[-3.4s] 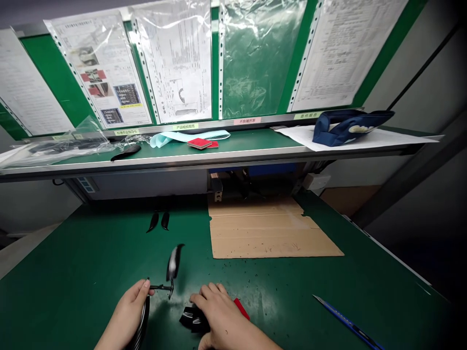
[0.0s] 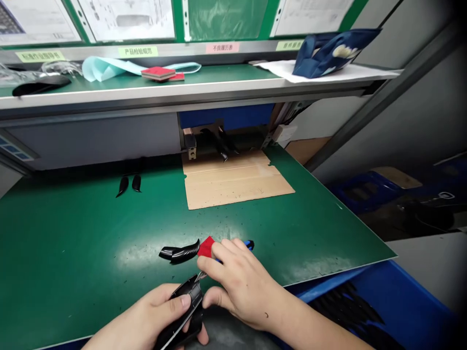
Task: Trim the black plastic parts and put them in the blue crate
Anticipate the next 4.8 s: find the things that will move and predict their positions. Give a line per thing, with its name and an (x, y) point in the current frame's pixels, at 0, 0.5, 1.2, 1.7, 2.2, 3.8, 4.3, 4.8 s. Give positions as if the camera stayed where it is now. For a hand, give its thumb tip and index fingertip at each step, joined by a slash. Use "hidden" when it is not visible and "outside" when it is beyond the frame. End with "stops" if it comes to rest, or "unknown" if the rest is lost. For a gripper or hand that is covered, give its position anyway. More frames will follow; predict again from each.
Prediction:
blue utility knife: (228, 259) (232, 267) (218, 281) (229, 272) (230, 274) outside outside outside
pair of curved black plastic parts: (182, 311) (187, 324) (188, 321) (179, 310) (181, 318) outside outside outside
left hand: (192, 288)/(199, 311) (200, 302)/(211, 318) (198, 300)/(201, 295) (184, 290)/(187, 281) (188, 298)/(183, 289) unknown
right hand: (200, 305)/(201, 267) (199, 304)/(215, 287) (220, 279)/(217, 305) (194, 318)/(203, 282) (193, 313)/(208, 300) outside unknown

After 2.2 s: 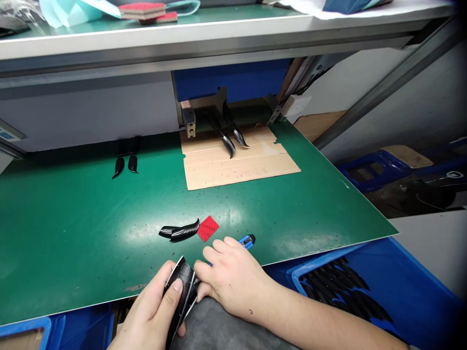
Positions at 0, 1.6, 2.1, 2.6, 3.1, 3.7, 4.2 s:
blue utility knife: (231, 253) outside outside outside (347, 281) (229, 263) (160, 290)
pair of curved black plastic parts: (180, 294) outside outside outside hidden hidden hidden
curved black plastic part: (185, 231) hidden hidden hidden hidden (156, 315) (65, 325)
right hand: (192, 288)/(207, 276) outside unknown

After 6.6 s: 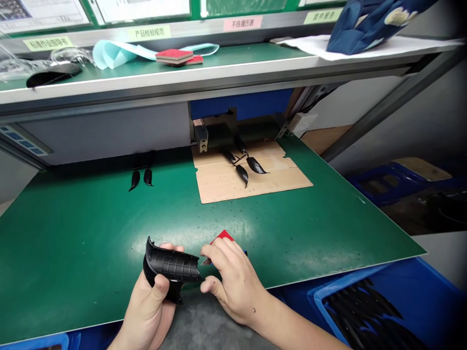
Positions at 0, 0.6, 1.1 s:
blue utility knife: (212, 261) (242, 262) (221, 271)
curved black plastic part: (168, 288) (170, 302) (173, 314)
curved black plastic part: (172, 264) (177, 280) (178, 283)
left hand: (160, 269)/(166, 246) (168, 296)/(167, 263) (166, 301)/(163, 265)
right hand: (204, 290)/(201, 259) (205, 297)/(219, 279) (225, 305)/(213, 281)

